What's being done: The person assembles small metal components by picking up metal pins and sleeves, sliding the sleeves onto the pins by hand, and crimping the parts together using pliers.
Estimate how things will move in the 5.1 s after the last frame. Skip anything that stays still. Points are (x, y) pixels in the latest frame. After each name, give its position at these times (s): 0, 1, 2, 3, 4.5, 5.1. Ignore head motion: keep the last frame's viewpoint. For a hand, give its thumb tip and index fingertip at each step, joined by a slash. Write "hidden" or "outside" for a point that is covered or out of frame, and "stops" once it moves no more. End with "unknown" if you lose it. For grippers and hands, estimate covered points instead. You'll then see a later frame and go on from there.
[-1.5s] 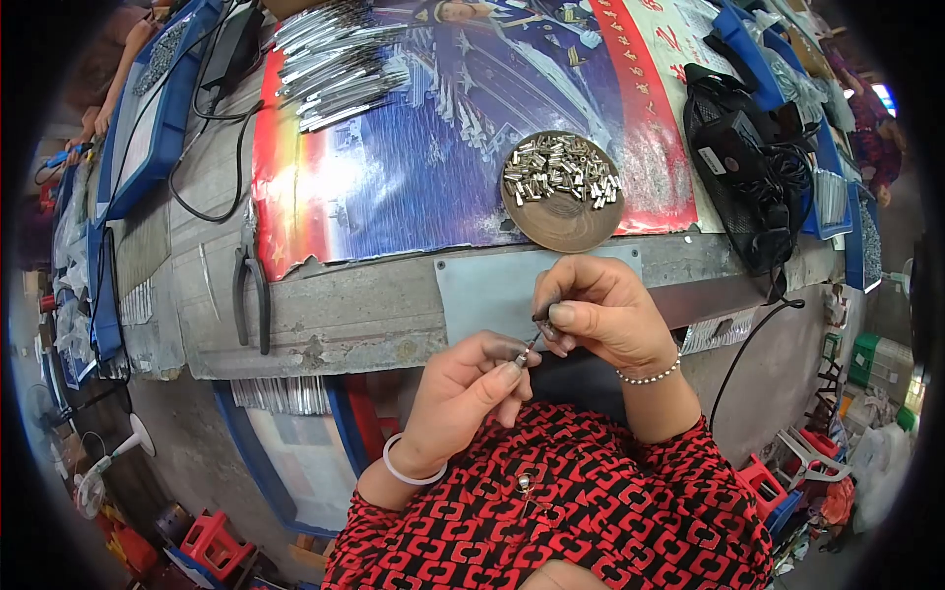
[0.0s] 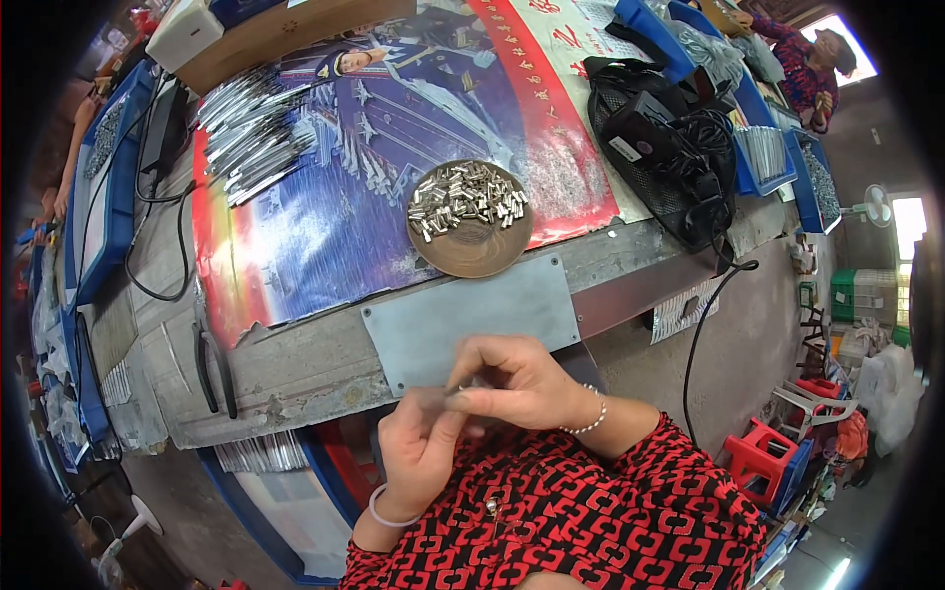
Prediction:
slim silver metal pin: (447, 394) (472, 437) (468, 440) (436, 435) (457, 424) (473, 419)
small silver metal sleeve: (455, 391) hidden hidden hidden (456, 406) (475, 406)
left hand: (467, 411)/(462, 403) (469, 442)/(486, 439) (479, 431)/(476, 431) (439, 432)/(442, 429) (453, 428)/(470, 432) (474, 425)/(490, 430)
right hand: (457, 402)/(464, 393) (489, 437)/(481, 425) (474, 431)/(475, 420) (445, 457)/(437, 449) (478, 411)/(469, 396) (479, 383)/(468, 387)

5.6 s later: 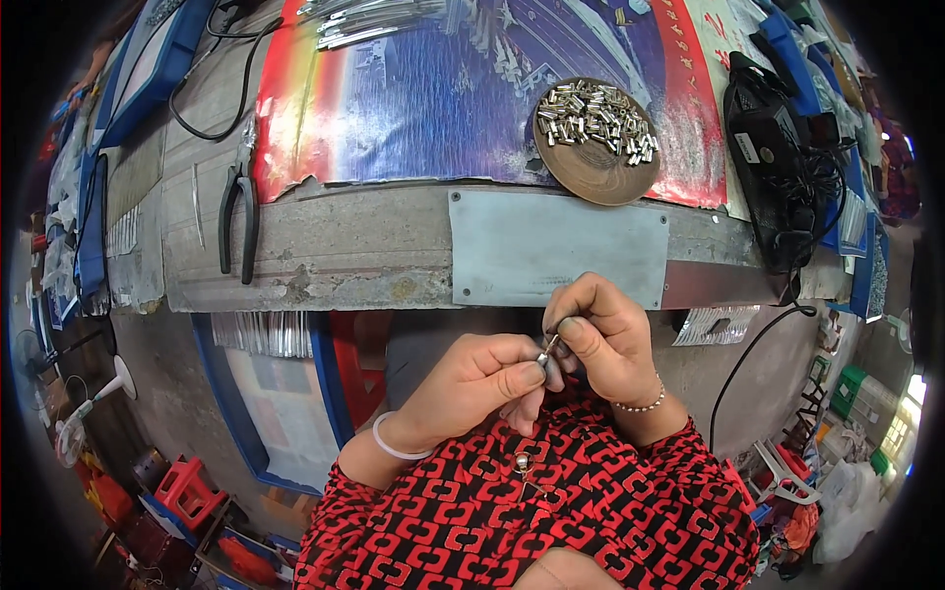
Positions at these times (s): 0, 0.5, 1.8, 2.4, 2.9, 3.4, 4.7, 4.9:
slim silver metal pin: (542, 358) (536, 362) (529, 366) (488, 359) (227, 355) (213, 328) hidden hidden
small silver metal sleeve: (551, 345) (545, 347) (539, 351) (494, 347) hidden hidden hidden hidden
left hand: (538, 366)/(555, 385) (532, 369)/(549, 389) (526, 374)/(542, 395) (485, 372)/(502, 390) (238, 358)/(230, 347) (222, 335)/(215, 326) (354, 74)/(361, 48) (359, 52)/(358, 31)
right hand: (564, 323)/(558, 326) (560, 326)/(548, 320) (551, 324)/(546, 324) (629, 262)/(615, 267) (564, 291)/(551, 296) (504, 333)/(508, 331) (569, 293)/(572, 285) (572, 294)/(571, 286)

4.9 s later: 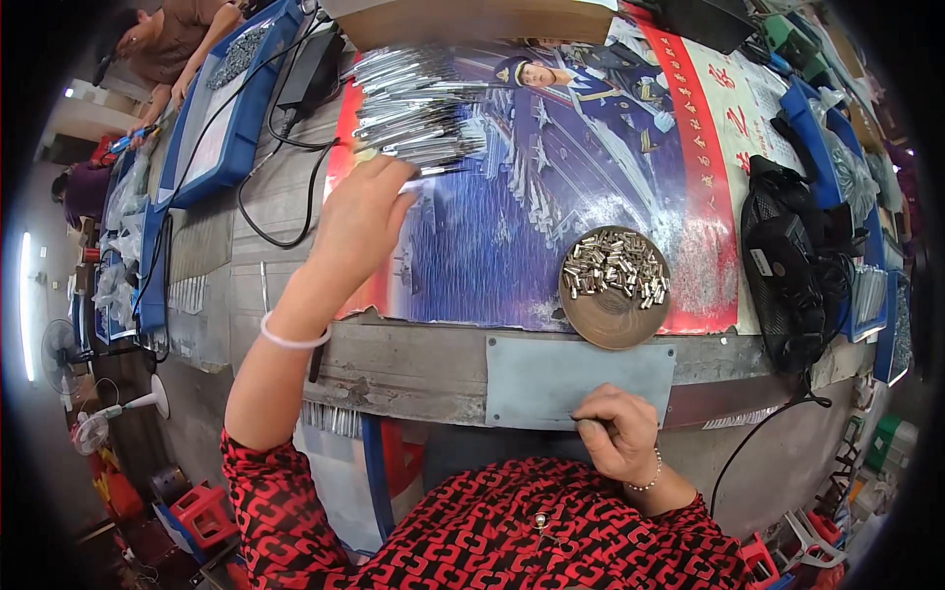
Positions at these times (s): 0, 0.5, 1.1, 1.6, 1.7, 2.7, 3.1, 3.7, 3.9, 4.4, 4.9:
slim silver metal pin: (421, 173) (428, 168) (422, 192) (470, 425) (478, 427) (526, 456) (530, 453) (530, 511) outside hidden hidden
left hand: (412, 194)/(410, 172) (414, 189)/(415, 177) (406, 222)/(419, 180) (465, 432)/(490, 416) (474, 434)/(500, 418) (523, 454)/(549, 452) (526, 452)/(548, 451) (520, 491)/(546, 482) outside outside outside
right hand: (580, 422)/(581, 414) (575, 420)/(580, 415) (570, 419)/(574, 413) (640, 352)/(647, 340) (648, 335)/(655, 325) (545, 426)/(552, 421) (545, 426)/(550, 423) (634, 371)/(622, 373) (570, 397)/(567, 397) (558, 400)/(558, 398) (557, 402)/(555, 401)

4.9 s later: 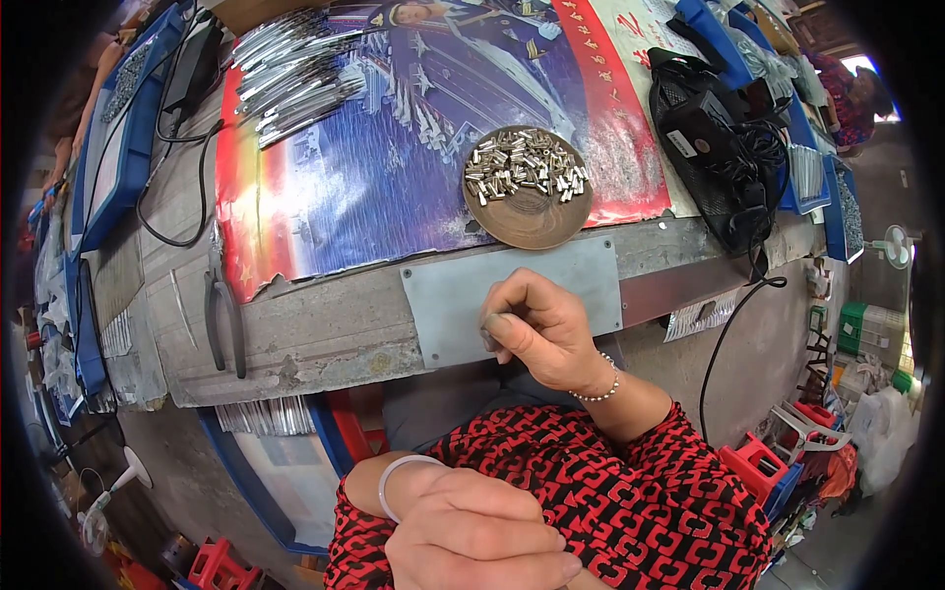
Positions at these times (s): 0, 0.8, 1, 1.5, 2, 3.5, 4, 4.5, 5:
slim silver metal pin: hidden hidden hidden (484, 386) (485, 383) (474, 363) (473, 363) (524, 367) (522, 367)
left hand: (572, 582)/outside outside (552, 589)/(582, 589) (477, 394)/(485, 375) (480, 394)/(487, 382) (468, 376)/(482, 364) (465, 374)/(480, 364) (507, 369)/(527, 364) (509, 374)/(522, 369)
right hand: (494, 320)/(492, 322) (523, 327)/(521, 329) (532, 345)/(528, 341) (510, 352)/(503, 354) (500, 351)/(499, 354) (555, 191)/(564, 190) (539, 217)/(548, 204) (555, 304)/(541, 295) (558, 315)/(537, 317)

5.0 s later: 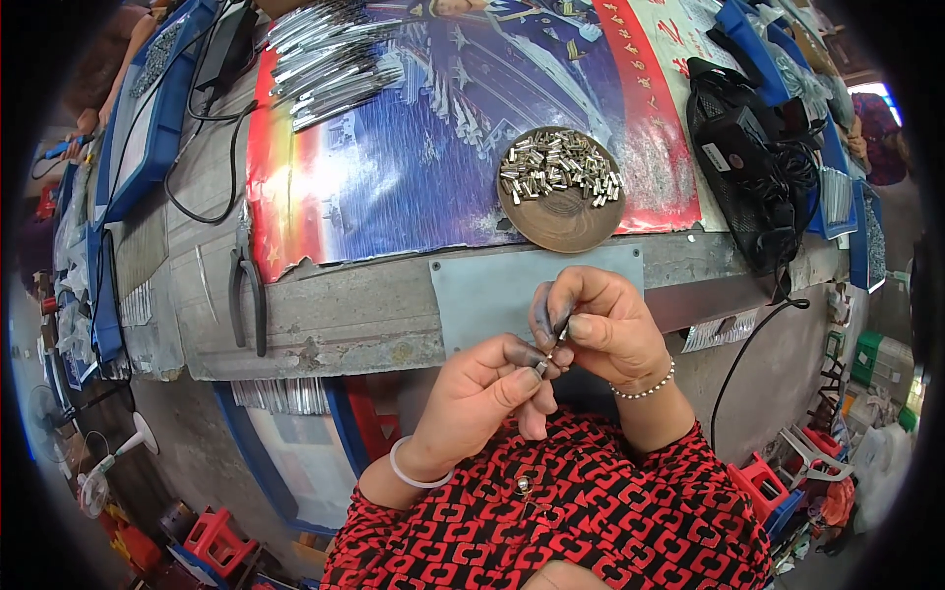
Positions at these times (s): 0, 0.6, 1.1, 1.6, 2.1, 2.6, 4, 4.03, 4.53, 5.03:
slim silver metal pin: (542, 367) (541, 382) (524, 362) (512, 357) (513, 352) (517, 355) (495, 385) (498, 390) (502, 398) (499, 385)
small silver metal sleeve: (564, 330) (548, 370) (534, 355) hidden hidden hidden hidden hidden hidden hidden
left hand: (529, 373)/(542, 370) (535, 379)/(544, 381) (527, 374)/(535, 373) (526, 356)/(519, 350) (534, 373)/(537, 363) (533, 373)/(529, 360) (504, 380)/(507, 376) (502, 382)/(507, 380) stops
right hand: (582, 320)/(562, 320) (545, 364)/(542, 359) (538, 371)/(537, 360) (525, 352)/(545, 343) (526, 346)/(541, 337) (522, 362)/(537, 352) (504, 424)/(500, 419) (507, 429)/(502, 427) (500, 428)/(501, 431) (498, 425)/(488, 423)

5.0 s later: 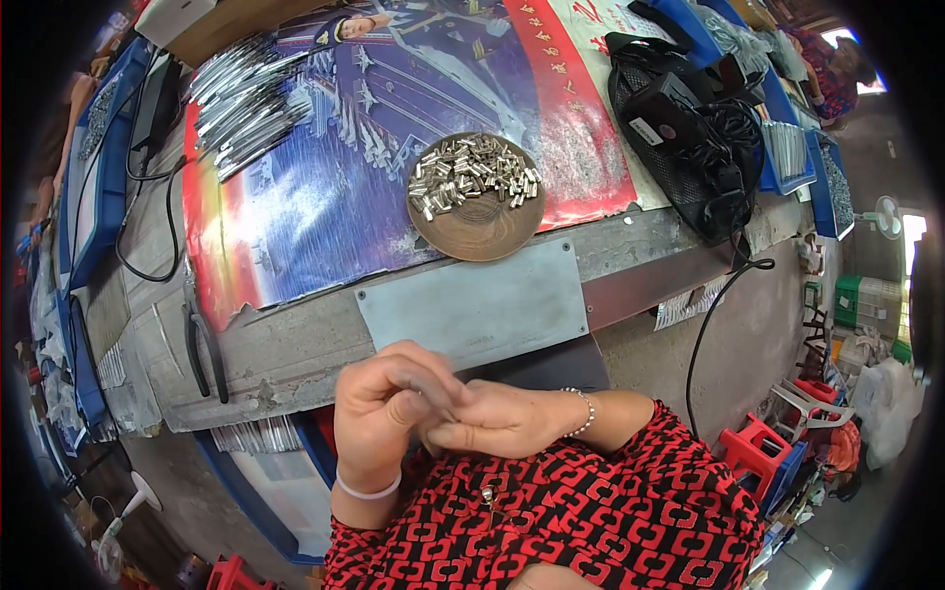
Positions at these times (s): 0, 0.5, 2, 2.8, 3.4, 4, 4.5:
slim silver metal pin: (434, 407) (433, 409) (478, 400) (471, 401) (471, 405) (469, 407) (469, 420)
small silver metal sleeve: hidden hidden (483, 386) (475, 388) (476, 390) (474, 393) (476, 409)
left hand: (421, 402)/(437, 403) (421, 402)/(439, 401) (476, 407)/(500, 413) (471, 408)/(494, 419) (471, 415)/(493, 430) (467, 415)/(489, 433) (461, 430)/(483, 445)
right hand: (442, 445)/(437, 443) (436, 441)/(436, 438) (491, 364)/(482, 362) (482, 367)/(474, 365) (516, 317)/(507, 315) (484, 363)/(486, 358) (503, 326)/(500, 328)

